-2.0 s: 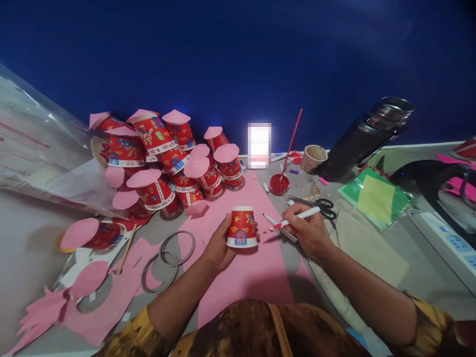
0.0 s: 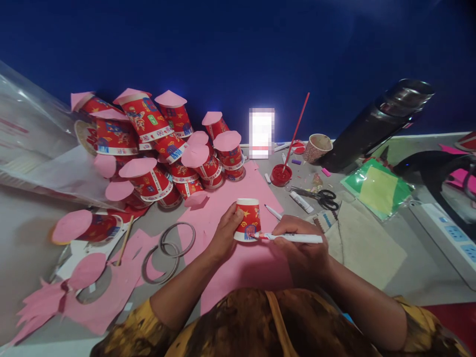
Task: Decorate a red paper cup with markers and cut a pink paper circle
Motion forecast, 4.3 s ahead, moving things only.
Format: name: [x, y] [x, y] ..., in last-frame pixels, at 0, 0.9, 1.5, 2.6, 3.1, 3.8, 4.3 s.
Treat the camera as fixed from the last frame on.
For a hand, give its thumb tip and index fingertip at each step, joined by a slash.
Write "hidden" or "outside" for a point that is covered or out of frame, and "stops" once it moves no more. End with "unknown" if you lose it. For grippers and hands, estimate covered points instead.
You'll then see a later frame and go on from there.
white marker with red tip: [290, 238] [293, 236] [299, 215] [318, 188] [321, 170] [303, 172] [303, 174]
left hand: [244, 208]/[252, 207] [244, 208]/[251, 205] [241, 206]/[249, 206] [234, 202]/[244, 205] [234, 201]/[243, 205] [235, 206]/[238, 206] [235, 208]/[237, 206]
right hand: [274, 235]/[272, 242] [278, 235]/[276, 241] [289, 213]/[287, 216] [312, 184]/[307, 185] [311, 167]/[309, 172] [295, 169]/[293, 172] [295, 173]/[291, 175]

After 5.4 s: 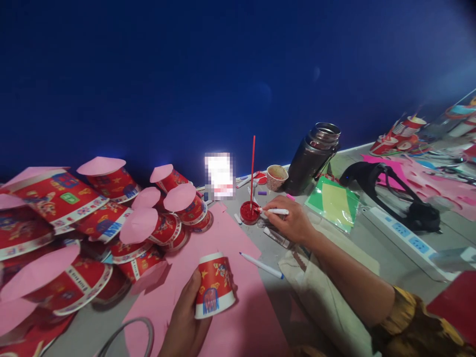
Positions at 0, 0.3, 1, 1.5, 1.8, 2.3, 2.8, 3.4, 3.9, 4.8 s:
white marker with red tip: [273, 211] [273, 209] [267, 252] [266, 273] [266, 269] [265, 283] [284, 245] [270, 204] [266, 182] [266, 192]
long red stick: [253, 172] [253, 172] [253, 172] [253, 172] [253, 172] [253, 172] [253, 172] [253, 172] [253, 172] [236, 173]
left hand: [213, 291]/[201, 268] [201, 285]/[197, 267] [199, 267]/[220, 264] [200, 268]/[220, 266] [202, 269]/[220, 265] stops
right hand: [265, 212]/[261, 213] [265, 209]/[265, 211] [259, 251]/[261, 253] [255, 279]/[257, 274] [255, 266]/[258, 271] [254, 292]/[255, 289] [267, 245]/[270, 244] [262, 206]/[264, 208] [256, 182]/[260, 185] [259, 194]/[261, 198]

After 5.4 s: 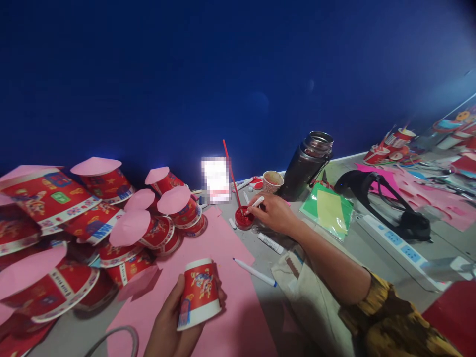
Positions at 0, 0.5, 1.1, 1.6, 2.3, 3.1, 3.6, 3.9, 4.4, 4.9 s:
white marker with red tip: [254, 205] [254, 206] [277, 206] [261, 267] [251, 338] [250, 335] [250, 340] [250, 340] [250, 334] [250, 339]
left hand: [193, 275]/[208, 270] [193, 274]/[209, 269] [189, 274]/[214, 269] [186, 274]/[216, 274] [192, 285]/[203, 268] stops
right hand: [249, 208]/[249, 210] [252, 210]/[250, 210] [277, 203]/[278, 207] [258, 266]/[258, 267] [239, 340]/[231, 348] [238, 339]/[231, 349] [234, 347]/[233, 349] [235, 350]/[231, 351] [236, 340]/[238, 346] [233, 350]/[234, 352]

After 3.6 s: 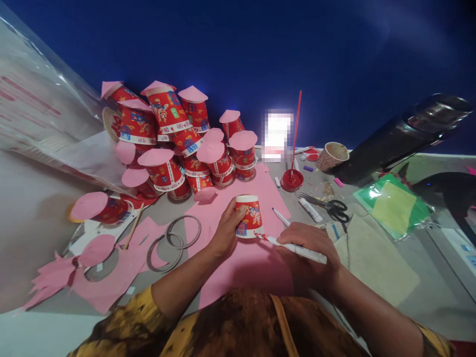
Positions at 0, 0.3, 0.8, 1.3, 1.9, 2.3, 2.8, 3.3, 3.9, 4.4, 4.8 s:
white marker with red tip: [292, 248] [292, 247] [292, 245] [291, 248] [300, 240] [300, 242] [298, 243] [296, 245] [298, 245] [299, 244] [304, 242]
right hand: [279, 246]/[277, 248] [279, 248]/[276, 248] [280, 244]/[279, 248] [277, 248]/[276, 250] [286, 236]/[287, 242] [287, 240]/[287, 244] [285, 241]/[283, 246] [283, 243]/[283, 248] [285, 242]/[285, 246] [285, 243]/[284, 247] [288, 238]/[288, 245]

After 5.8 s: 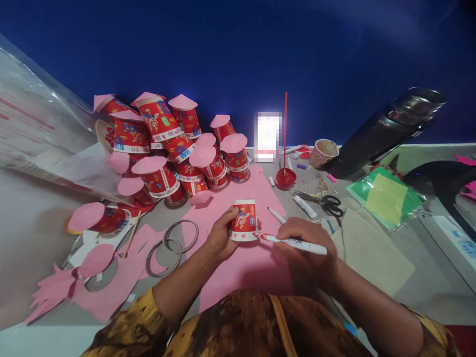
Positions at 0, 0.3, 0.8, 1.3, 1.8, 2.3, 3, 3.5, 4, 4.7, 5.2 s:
white marker with red tip: [291, 242] [292, 243] [294, 242] [292, 244] [294, 243] [301, 230] [294, 242] stops
right hand: [276, 239]/[278, 245] [278, 241]/[279, 246] [279, 238]/[280, 246] [278, 243]/[279, 249] [278, 240]/[281, 246] [286, 228]/[286, 229] [281, 241]/[280, 246] [279, 243]/[278, 249] [279, 243]/[279, 248] stops

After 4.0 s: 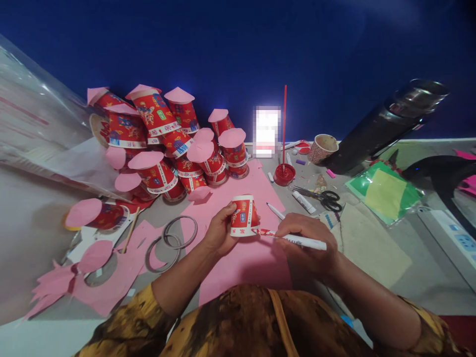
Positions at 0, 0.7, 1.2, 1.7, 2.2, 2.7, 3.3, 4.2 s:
white marker with red tip: [291, 238] [290, 239] [292, 238] [293, 240] [292, 241] [299, 231] [295, 233] [291, 236]
right hand: [277, 238]/[277, 242] [278, 239]/[276, 244] [279, 240]/[278, 244] [281, 240]/[280, 245] [279, 241]/[278, 247] [284, 228]/[285, 231] [281, 232]/[281, 237] [279, 237]/[278, 240]

